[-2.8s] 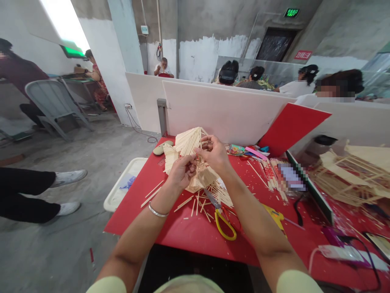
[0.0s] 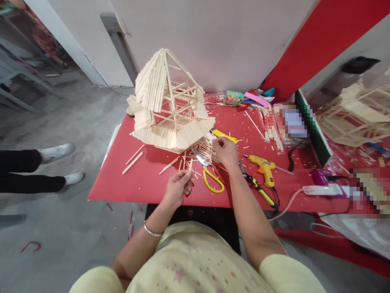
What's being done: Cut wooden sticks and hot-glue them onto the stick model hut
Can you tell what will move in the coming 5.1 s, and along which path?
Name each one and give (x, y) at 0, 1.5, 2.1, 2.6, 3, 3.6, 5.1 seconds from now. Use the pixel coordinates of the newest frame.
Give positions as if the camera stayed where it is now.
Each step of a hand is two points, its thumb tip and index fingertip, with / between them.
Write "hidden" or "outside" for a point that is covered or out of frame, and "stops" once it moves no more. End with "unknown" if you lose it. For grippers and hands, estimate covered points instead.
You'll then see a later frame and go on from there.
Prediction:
black and yellow pliers: (256, 187) (256, 187) (256, 187) (256, 187) (256, 187) (247, 185) (208, 199)
thin wooden stick: (190, 168) (204, 185) (201, 187) (187, 184) (181, 181) (192, 183) (194, 181)
left hand: (192, 172)/(192, 175) (203, 193)/(204, 196) (199, 200)/(201, 201) (187, 191)/(187, 193) (177, 187)/(179, 194) (186, 189)/(189, 195) (180, 189)/(188, 181)
right hand: (215, 140)/(214, 143) (212, 173)/(213, 169) (207, 177)/(209, 173) (218, 185)/(216, 169) (217, 181)/(215, 168) (246, 215)/(256, 191) (204, 228)/(202, 215)

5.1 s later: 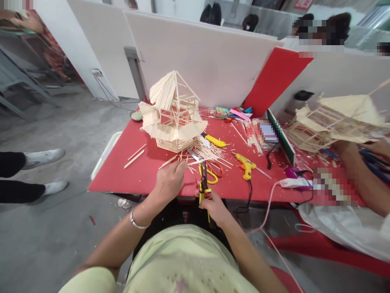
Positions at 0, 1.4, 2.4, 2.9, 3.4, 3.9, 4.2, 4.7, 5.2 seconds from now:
black and yellow pliers: (204, 182) (211, 180) (204, 183) (203, 185) (202, 187) (201, 189) (202, 191) (201, 180) (202, 177)
thin wooden stick: (193, 164) (183, 159) (193, 175) (193, 177) (193, 177) (193, 179) (193, 180) (193, 170) (195, 166)
left hand: (182, 169)/(188, 164) (180, 164)/(180, 165) (193, 175)/(194, 183) (194, 177)/(195, 185) (196, 178)/(195, 187) (193, 180)/(191, 190) (195, 181)/(189, 191) (194, 172)/(187, 181) (195, 167)/(192, 176)
right hand: (201, 204)/(198, 194) (206, 199)/(203, 187) (206, 197)/(204, 184) (204, 200)/(201, 187) (201, 203)/(198, 187) (202, 205)/(197, 189) (202, 207)/(200, 197) (201, 193)/(197, 181) (199, 186)/(199, 173)

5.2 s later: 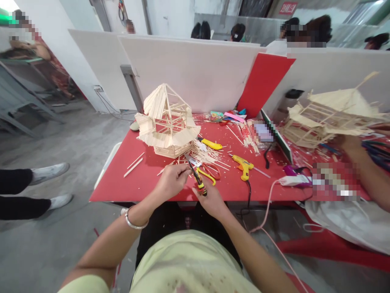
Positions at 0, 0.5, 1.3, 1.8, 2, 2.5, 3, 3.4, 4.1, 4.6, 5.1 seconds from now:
yellow and red handled scissors: (204, 172) (204, 172) (204, 172) (204, 172) (204, 172) (204, 172) (204, 172) (204, 172) (204, 172) (199, 173) (196, 190)
black and yellow pliers: (199, 181) (201, 181) (205, 186) (205, 188) (204, 189) (201, 189) (198, 193) (204, 180) (216, 161) (224, 168) (224, 168)
thin wooden stick: (188, 169) (191, 171) (194, 180) (193, 182) (193, 182) (190, 179) (189, 180) (183, 176) (179, 171) (175, 165) (177, 169)
left hand: (189, 171)/(186, 179) (194, 175)/(190, 183) (195, 181)/(196, 185) (195, 186)/(195, 188) (194, 182)/(195, 188) (196, 179)/(193, 184) (191, 182)/(188, 190) (185, 179)/(176, 188) (179, 169)/(180, 171) (177, 166)/(177, 166) (179, 169)/(181, 166)
right hand: (195, 189)/(195, 177) (203, 195)/(197, 181) (207, 200)/(197, 181) (206, 203)/(197, 183) (206, 205)/(196, 187) (203, 207)/(195, 191) (201, 219)/(192, 208) (212, 197)/(210, 183) (211, 169)/(212, 158) (204, 175)/(205, 162) (193, 190)/(196, 178)

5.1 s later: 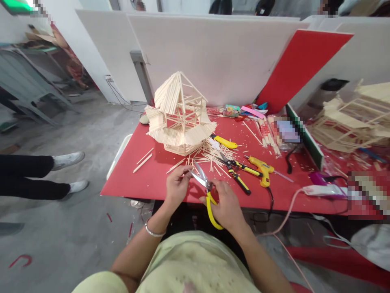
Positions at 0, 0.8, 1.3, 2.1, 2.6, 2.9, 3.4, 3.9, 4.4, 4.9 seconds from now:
yellow and red handled scissors: (209, 195) (215, 198) (213, 198) (215, 197) (211, 200) (210, 203) (209, 180) (211, 182) stops
thin wooden stick: (190, 171) (200, 177) (201, 182) (205, 182) (201, 183) (201, 185) (190, 166) (181, 112) (180, 95) (178, 92)
left hand: (191, 172)/(193, 168) (203, 178)/(205, 177) (207, 181)/(205, 182) (207, 183)/(206, 179) (204, 183)/(204, 187) (204, 184)/(204, 183) (192, 168)/(190, 172) (186, 120)/(183, 120) (181, 103)/(175, 106) (177, 100)/(176, 103)
right hand: (206, 196)/(209, 182) (212, 198)/(214, 185) (209, 198)/(213, 183) (211, 197)/(214, 186) (206, 201)/(211, 186) (206, 201)/(208, 193) (214, 184)/(217, 177) (183, 110)/(183, 113) (178, 90)/(185, 91) (175, 85)/(182, 85)

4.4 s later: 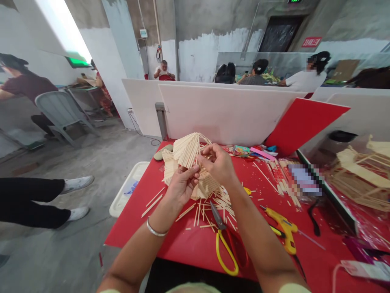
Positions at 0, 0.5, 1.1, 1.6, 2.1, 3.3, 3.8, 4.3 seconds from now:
yellow hot glue gun: (284, 227) (284, 227) (284, 227) (284, 227) (284, 227) (284, 227) (280, 200) (274, 166)
left hand: (200, 166)/(194, 166) (196, 162)/(194, 162) (191, 164)/(191, 166) (193, 165)/(193, 167) (193, 165)/(194, 166) (196, 166)/(194, 165) (193, 165)/(193, 166) (192, 166)/(193, 167)
right hand: (198, 155)/(204, 155) (196, 151)/(201, 148) (195, 153)/(199, 148) (192, 153)/(198, 147) (192, 153)/(198, 147) (261, 200)/(262, 190) unknown

